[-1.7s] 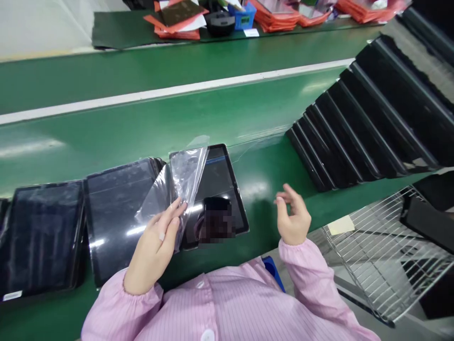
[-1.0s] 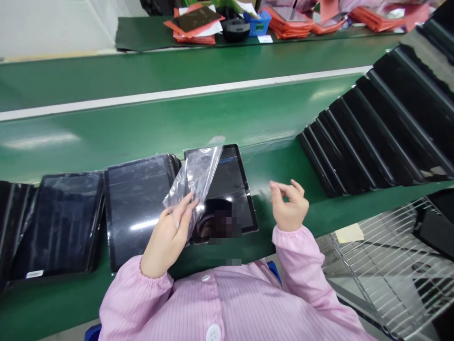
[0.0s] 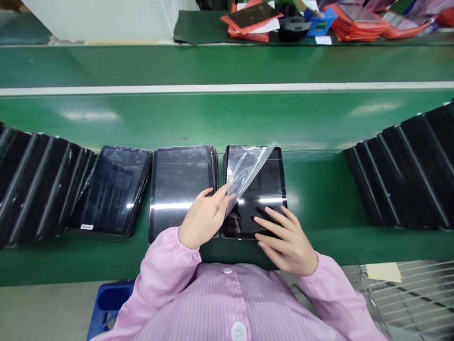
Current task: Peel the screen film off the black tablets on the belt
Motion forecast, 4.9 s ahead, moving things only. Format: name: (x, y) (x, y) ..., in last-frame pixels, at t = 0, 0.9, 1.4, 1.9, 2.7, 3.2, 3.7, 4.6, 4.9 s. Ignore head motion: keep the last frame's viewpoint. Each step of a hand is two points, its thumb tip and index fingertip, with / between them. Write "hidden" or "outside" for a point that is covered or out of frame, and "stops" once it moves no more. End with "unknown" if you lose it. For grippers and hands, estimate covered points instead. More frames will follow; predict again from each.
black tablet with loose film: (255, 191) (255, 191) (255, 191) (262, 194) (183, 191) (179, 173) (160, 184) (165, 188) (184, 185)
black tablet: (181, 191) (181, 191) (181, 191) (179, 193) (177, 206) (180, 170) (155, 177) (180, 188) (200, 185)
clear plastic screen film: (245, 173) (262, 197) (260, 195) (263, 194) (185, 188) (181, 173) (154, 184) (163, 190) (180, 188)
left hand: (227, 196)/(237, 193) (201, 212)/(206, 192) (173, 202)/(153, 186) (160, 199)/(149, 196) (149, 193)/(163, 194) (148, 200)/(150, 187) (127, 198)/(150, 193) unknown
right hand: (264, 237)/(256, 236) (278, 193)/(278, 188) (285, 194)/(293, 187) (281, 190)/(284, 189) (204, 180)/(210, 171) (192, 187)/(204, 165) (166, 223)/(173, 208) (161, 164)/(163, 139) (171, 158)/(163, 136)

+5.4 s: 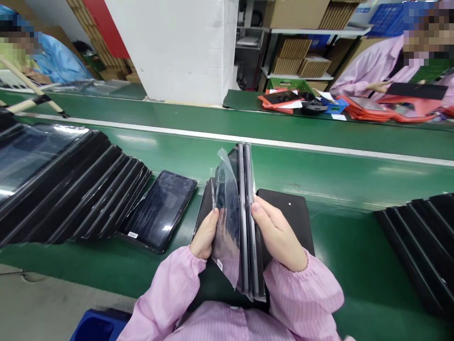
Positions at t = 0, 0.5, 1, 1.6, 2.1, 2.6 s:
right hand: (250, 201)/(234, 185) (252, 198)/(236, 183) (255, 196)/(238, 185) (258, 196)/(240, 187) (255, 203)/(238, 189) (246, 219)/(234, 193)

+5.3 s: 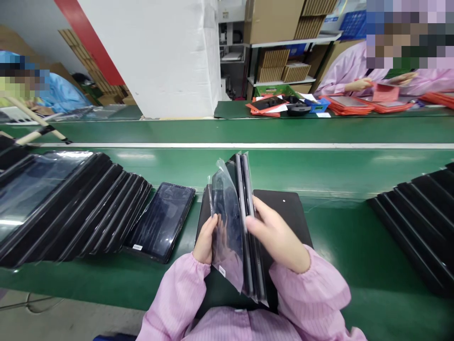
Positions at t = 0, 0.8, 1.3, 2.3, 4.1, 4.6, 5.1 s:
black tablet with loose film: (233, 225) (230, 224) (232, 216) (235, 213) (248, 252) (251, 251) (252, 255)
black tablet: (253, 227) (239, 225) (244, 216) (247, 214) (263, 252) (268, 251) (268, 254)
clear plastic screen film: (227, 227) (224, 230) (227, 224) (230, 221) (239, 265) (242, 264) (243, 268)
right hand: (241, 216)/(232, 201) (233, 217)/(235, 188) (243, 202)/(235, 183) (245, 200)/(237, 182) (262, 214)/(274, 176) (271, 217)/(275, 180) (273, 223)/(276, 183)

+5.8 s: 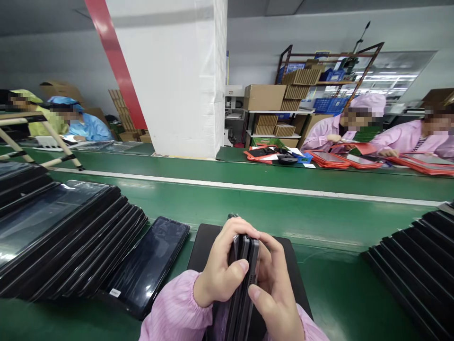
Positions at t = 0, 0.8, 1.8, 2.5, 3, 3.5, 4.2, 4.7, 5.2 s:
black tablet with loose film: (230, 298) (236, 281) (243, 260) (243, 255) (249, 255) (252, 262) stops
black tablet: (246, 298) (261, 282) (266, 263) (270, 256) (275, 257) (280, 264) stops
clear plastic screen film: (221, 313) (229, 279) (236, 256) (238, 253) (244, 254) (248, 260) stops
left hand: (251, 261)/(259, 240) (216, 212)/(223, 215) (234, 202)/(234, 213) (238, 201)/(234, 212) (241, 202)/(236, 214) (246, 207)/(241, 216) stops
right hand: (252, 274)/(256, 235) (241, 277)/(243, 242) (256, 317)/(241, 273) (278, 291)/(259, 254) (289, 294)/(269, 258) (299, 313)/(269, 264) (295, 304)/(268, 260) (297, 308)/(270, 261) (296, 312)/(270, 267)

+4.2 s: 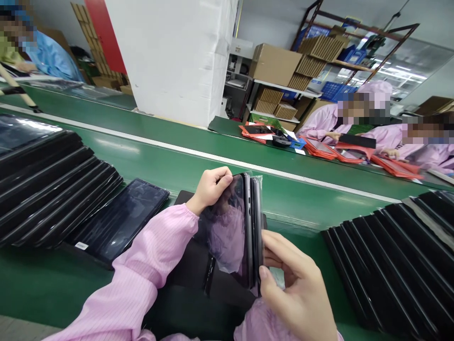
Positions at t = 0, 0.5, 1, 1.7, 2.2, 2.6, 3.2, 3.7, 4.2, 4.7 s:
black tablet with loose film: (227, 228) (228, 229) (228, 229) (229, 226) (224, 221) (227, 223) (222, 223) (226, 217) (229, 221) (230, 221)
black tablet: (257, 233) (257, 234) (257, 234) (255, 232) (249, 226) (253, 228) (248, 228) (252, 222) (257, 225) (258, 225)
clear plastic screen film: (223, 226) (224, 227) (225, 227) (225, 224) (220, 219) (223, 221) (218, 221) (222, 215) (226, 219) (227, 220)
left hand: (234, 175)/(226, 186) (234, 176)/(226, 186) (233, 175)/(224, 186) (232, 173)/(223, 185) (226, 170)/(218, 183) (229, 171)/(220, 184) (226, 170)/(218, 183) (229, 168)/(220, 182) (232, 170)/(223, 184) (233, 172)/(224, 184)
right hand: (262, 268)/(245, 228) (262, 272)/(247, 230) (261, 275)/(245, 235) (257, 267)/(246, 235) (254, 264)/(246, 228) (252, 252)/(245, 229) (255, 242)/(240, 227) (261, 247)/(245, 220) (262, 262)/(249, 224) (262, 262)/(249, 223)

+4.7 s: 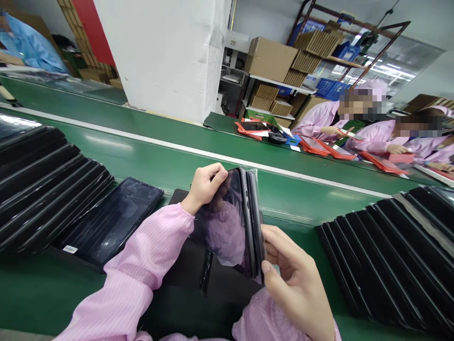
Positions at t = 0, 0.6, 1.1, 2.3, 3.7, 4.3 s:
right hand: (260, 261)/(246, 223) (259, 261)/(248, 223) (260, 261)/(253, 225) (259, 248)/(248, 221) (260, 260)/(253, 219) (260, 260)/(254, 220)

